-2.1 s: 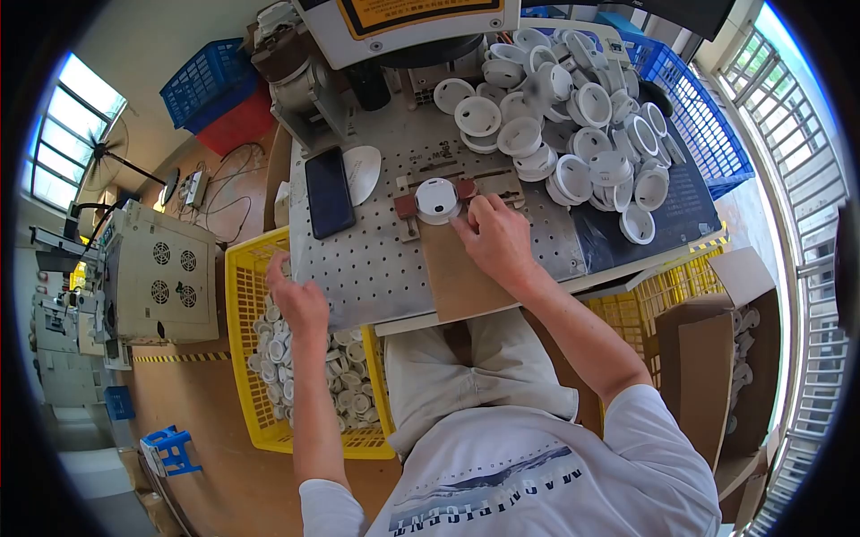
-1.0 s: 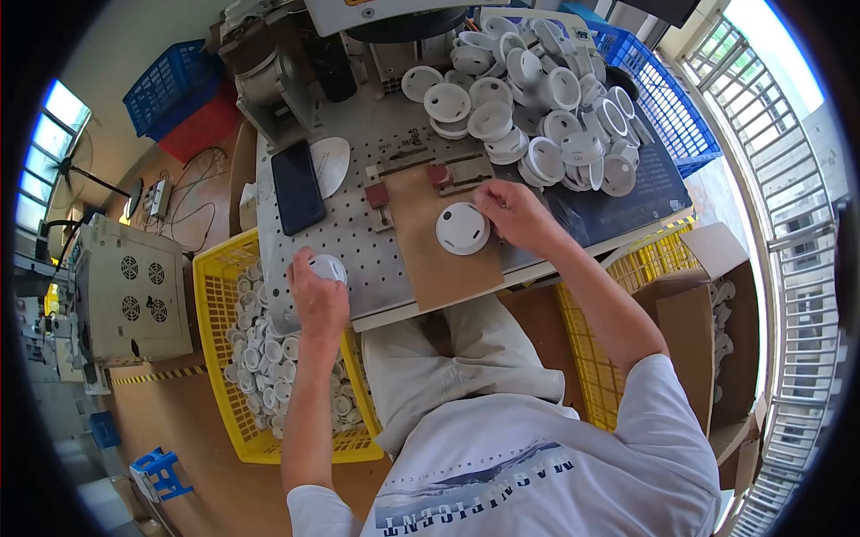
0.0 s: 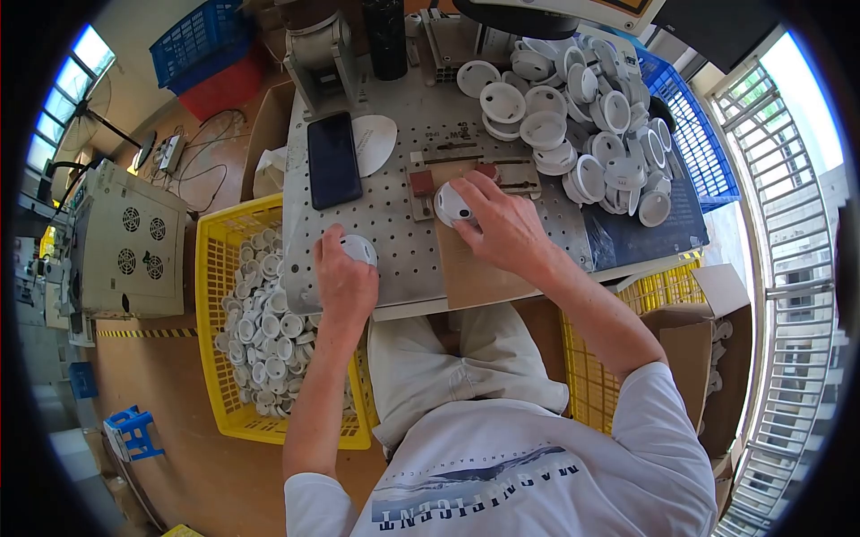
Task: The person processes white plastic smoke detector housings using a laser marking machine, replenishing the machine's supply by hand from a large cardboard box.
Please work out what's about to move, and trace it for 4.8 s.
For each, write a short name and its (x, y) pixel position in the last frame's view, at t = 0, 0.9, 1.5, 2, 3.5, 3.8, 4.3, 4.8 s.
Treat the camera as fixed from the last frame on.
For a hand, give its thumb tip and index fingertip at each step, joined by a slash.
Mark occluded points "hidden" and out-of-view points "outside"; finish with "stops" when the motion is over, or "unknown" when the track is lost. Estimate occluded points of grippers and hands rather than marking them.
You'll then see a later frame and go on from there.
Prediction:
white round smoke detector housing: (356, 254) (356, 253) (253, 321) hidden hidden hidden hidden hidden
white round smoke detector housing: (457, 203) (456, 178) (464, 177) (465, 177) (389, 259) stops
white round smoke detector housing: (654, 208) (654, 208) (654, 208) (654, 208) (486, 237) (466, 220) (453, 187) (455, 180)
left hand: (361, 266)/(357, 260) (360, 266)/(356, 259) (224, 317)/(214, 302) (454, 191)/(449, 188) (392, 275)/(390, 265) (394, 274)/(392, 270) (391, 275)/(389, 258) (392, 275)/(391, 262)
right hand: (462, 224)/(461, 184) (460, 203)/(487, 200) (461, 202)/(488, 200) (553, 228)/(566, 228) (495, 271)/(506, 234) (469, 242)/(479, 212) (451, 210)/(464, 184) (464, 206)/(485, 198)

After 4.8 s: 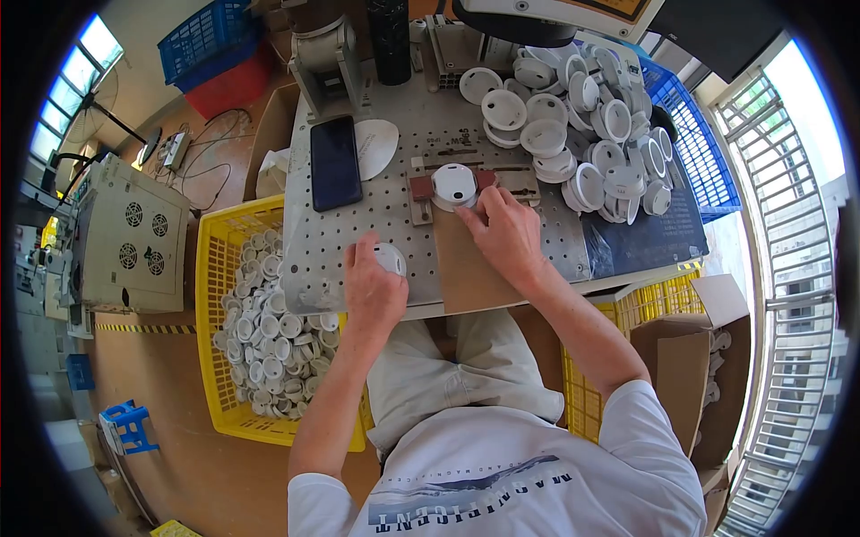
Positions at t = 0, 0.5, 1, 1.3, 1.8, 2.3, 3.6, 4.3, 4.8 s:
white round smoke detector housing: (387, 262) (267, 295) hidden hidden hidden hidden hidden hidden hidden
white round smoke detector housing: (454, 185) (457, 185) (462, 185) (461, 180) (428, 266) (369, 266) (371, 268) (233, 298) hidden
white round smoke detector housing: (623, 183) (623, 183) (623, 183) (623, 183) (620, 176) (461, 227) (455, 186) stops
left hand: (390, 278)/(389, 265) (267, 301)/(257, 277) (386, 215)/(383, 214) (472, 205)/(464, 201) (420, 280)/(424, 262) (375, 280)/(371, 266) (374, 282)/(371, 276) (228, 305)/(219, 286) (379, 224)/(376, 217)
right hand: (462, 211)/(484, 204) (465, 208)/(491, 209) (473, 213)/(494, 213) (614, 206)/(633, 192) (608, 196)/(633, 161) (471, 248)/(480, 193) (459, 209)/(484, 162) (457, 208)/(490, 165) (472, 215)/(496, 176)

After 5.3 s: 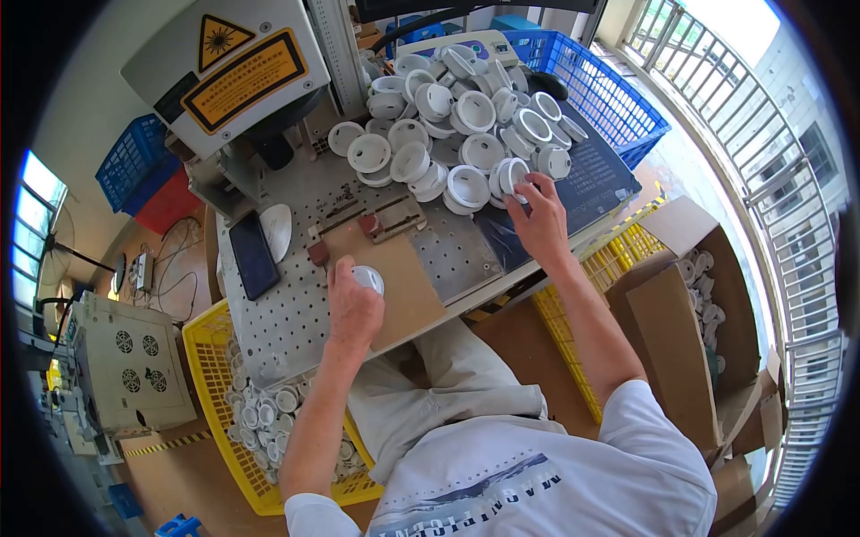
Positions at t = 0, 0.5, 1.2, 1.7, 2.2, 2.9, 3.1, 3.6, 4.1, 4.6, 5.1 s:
white round smoke detector housing: (364, 282) (300, 321) (299, 321) (298, 321) (296, 320) (211, 387) hidden hidden hidden hidden hidden
white round smoke detector housing: (515, 177) (404, 261) (355, 272) (340, 248) (342, 240) (342, 240) (343, 240) (346, 238) (332, 311) stops
white round smoke detector housing: hidden (504, 180) (504, 180) (504, 180) (504, 180) (504, 180) (504, 180) (505, 178) (466, 193) (376, 278) (354, 253)
left hand: (367, 295)/(362, 288) (307, 332)/(300, 323) (314, 330)/(309, 327) (314, 330)/(310, 328) (310, 332)/(304, 324) (195, 386)/(187, 379) (210, 355)/(204, 348) (369, 253)/(363, 254) (336, 323)/(333, 321) stops
right hand: (510, 201)/(519, 187) (422, 238)/(416, 253) (359, 292)/(348, 258) (340, 267)/(335, 239) (353, 260)/(369, 245) (350, 257)/(371, 248) (351, 258)/(371, 248) (482, 209)/(495, 197) (472, 199)/(474, 209) (376, 285)/(382, 261) (348, 275)/(346, 252)

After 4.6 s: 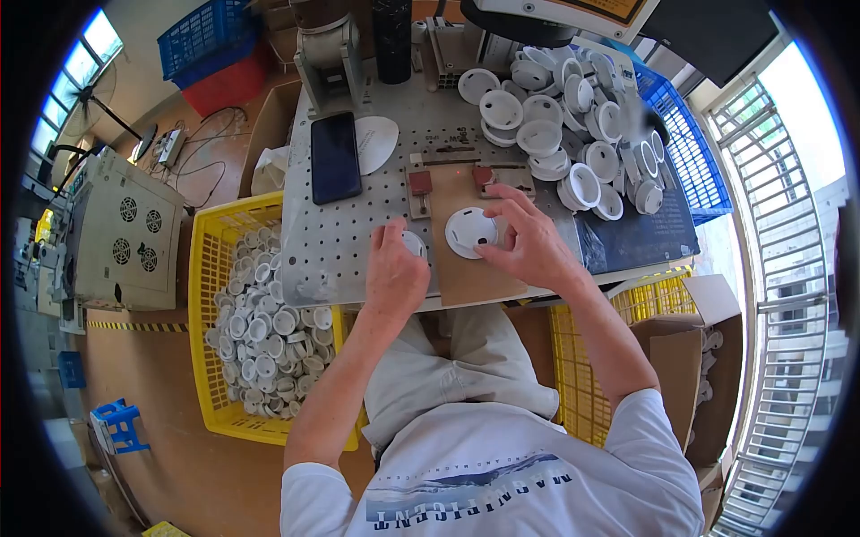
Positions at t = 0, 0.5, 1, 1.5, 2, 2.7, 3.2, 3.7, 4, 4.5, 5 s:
white round smoke detector housing: (408, 248) (410, 249) (409, 249) (410, 250) (232, 290) hidden hidden hidden hidden hidden hidden
white round smoke detector housing: (470, 232) (454, 198) (450, 182) (451, 182) (451, 182) (450, 179) (460, 201) (363, 242) stops
white round smoke detector housing: (583, 185) (583, 185) (583, 185) (583, 185) (583, 185) (583, 185) (586, 181) (487, 218) (470, 232) (454, 199) (448, 179)
left hand: (412, 265)/(411, 259) (413, 267)/(410, 262) (411, 265)/(412, 253) (410, 266)/(411, 252) (228, 296)/(225, 273) (447, 187)/(447, 173) (467, 218)/(462, 212) (367, 253)/(365, 247) stops
right hand: (489, 240)/(502, 219) (455, 218)/(463, 194) (450, 202)/(456, 180) (457, 201)/(483, 202) (459, 201)/(484, 202) (520, 216)/(534, 210) (578, 201)/(582, 193) (513, 213)/(503, 227) (491, 243)/(503, 219) (452, 218)/(465, 194) (446, 198)/(457, 177)

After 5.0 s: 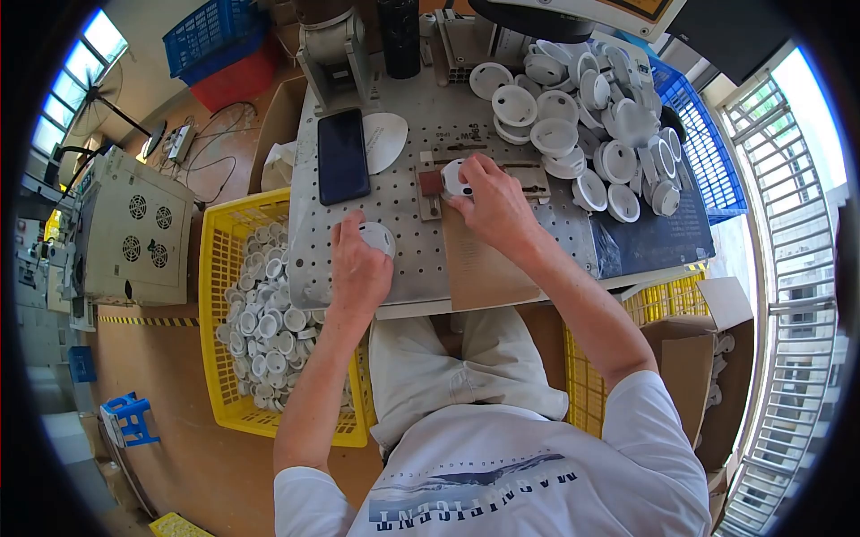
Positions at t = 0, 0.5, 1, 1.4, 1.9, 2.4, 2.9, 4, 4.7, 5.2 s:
white round smoke detector housing: (374, 242) (374, 242) (300, 276) hidden hidden hidden hidden hidden hidden hidden
white round smoke detector housing: (460, 180) (465, 179) (468, 179) (473, 181) (484, 217) (372, 247) (369, 246) (371, 246) hidden hidden
white round smoke detector housing: (590, 191) (590, 191) (590, 191) (590, 191) (591, 204) (477, 238) (462, 214) (462, 180) (467, 180) (463, 174)
left hand: (377, 256)/(374, 249) (370, 256)/(370, 245) (290, 287)/(287, 255) (271, 238)/(268, 233) (476, 230)/(471, 226) (373, 258)/(371, 248) (376, 258)/(373, 250) (376, 259)/(375, 256) (221, 287)/(213, 271) (481, 194)/(475, 190)
right hand: (458, 199)/(469, 178) (470, 203)/(497, 203) (472, 204)/(498, 203) (489, 211)/(508, 208) (587, 222)/(594, 213) (511, 244)/(525, 232) (464, 237)/(476, 208) (472, 203)/(500, 185) (476, 203)/(502, 184) (584, 217)/(604, 206)

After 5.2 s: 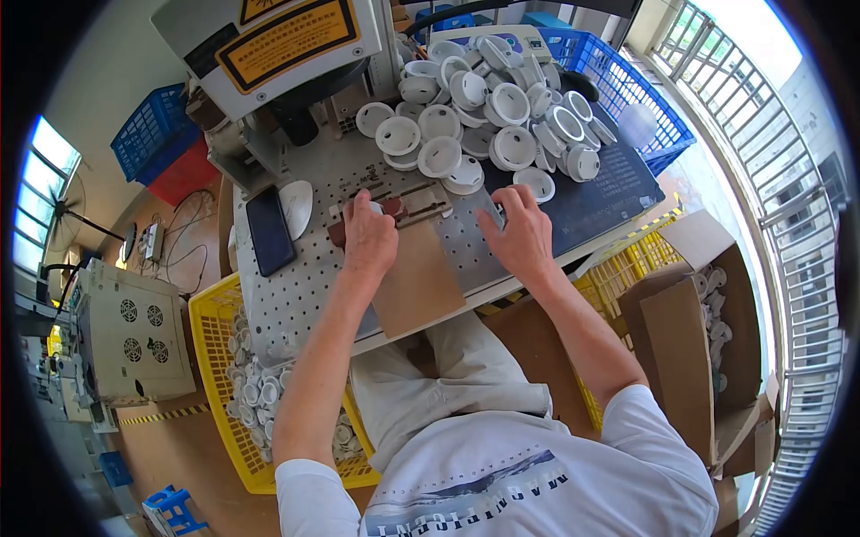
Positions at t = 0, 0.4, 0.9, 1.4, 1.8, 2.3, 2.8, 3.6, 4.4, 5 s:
white round smoke detector housing: (364, 216) (350, 293) (301, 306) (303, 306) (301, 306) (301, 306) (303, 306) hidden hidden hidden
white round smoke detector housing: (533, 185) (529, 191) (386, 254) (391, 253) (372, 240) (368, 232) (368, 222) (366, 220) (382, 244) (314, 309)
white round smoke detector housing: (439, 157) (439, 157) (439, 157) (439, 157) (439, 157) (439, 157) (439, 157) (439, 157) (442, 165) (393, 249)
left hand: (385, 228)/(379, 226) (355, 304)/(353, 300) (312, 314)/(310, 314) (312, 313)/(310, 312) (306, 315)/(305, 309) (307, 316)/(305, 309) (312, 314)/(309, 313) (209, 367)/(203, 357) (395, 262)/(390, 259) (318, 320)/(316, 319)
right hand: (478, 217)/(497, 199) (519, 212)/(537, 194) (395, 262)/(390, 244) (393, 280)/(393, 249) (371, 260)/(373, 237) (369, 252)/(367, 230) (372, 242)/(387, 223) (374, 240)/(398, 232) (458, 186)/(454, 176) (413, 265)/(424, 254)

